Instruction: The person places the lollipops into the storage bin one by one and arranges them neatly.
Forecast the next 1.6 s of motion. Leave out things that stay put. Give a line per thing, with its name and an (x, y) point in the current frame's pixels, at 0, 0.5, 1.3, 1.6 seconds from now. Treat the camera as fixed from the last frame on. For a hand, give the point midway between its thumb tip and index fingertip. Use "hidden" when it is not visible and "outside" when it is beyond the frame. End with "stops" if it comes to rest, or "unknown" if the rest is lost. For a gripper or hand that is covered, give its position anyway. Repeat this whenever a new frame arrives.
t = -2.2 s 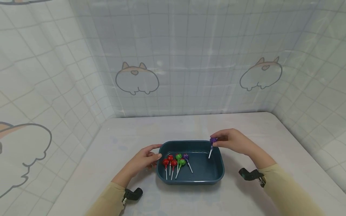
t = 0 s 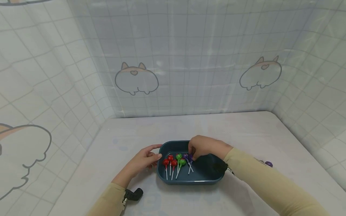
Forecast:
right hand: (187, 159) (185, 160) (189, 156) (192, 149)

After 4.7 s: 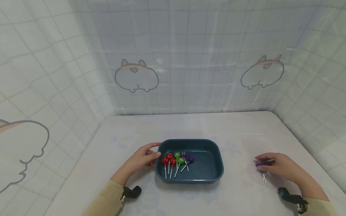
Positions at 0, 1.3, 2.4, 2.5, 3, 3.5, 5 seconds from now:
purple lollipop: (261, 166) (247, 152) (211, 145) (208, 146) (200, 153) (197, 158) (193, 157)
right hand: (253, 165) (243, 151) (206, 145) (204, 146) (194, 152) (192, 158) (189, 156)

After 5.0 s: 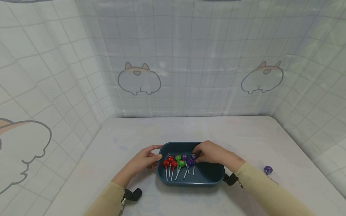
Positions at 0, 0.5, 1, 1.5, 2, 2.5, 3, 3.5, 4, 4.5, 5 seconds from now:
purple lollipop: (268, 171) (268, 171) (268, 171) (268, 171) (268, 171) (268, 171) (267, 171) (267, 169) (257, 162) (243, 152) (228, 149)
right hand: (190, 159) (199, 153) (215, 150) (232, 153) (247, 157) (261, 162) (261, 169) (260, 168) (253, 160) (238, 152) (223, 148)

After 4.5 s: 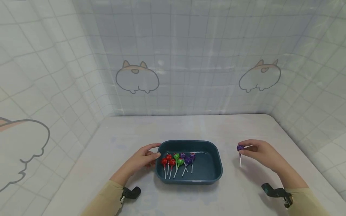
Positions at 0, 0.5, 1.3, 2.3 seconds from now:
purple lollipop: (240, 151) (226, 147) (203, 153) (196, 162)
right hand: (236, 151) (221, 146) (199, 152) (192, 161)

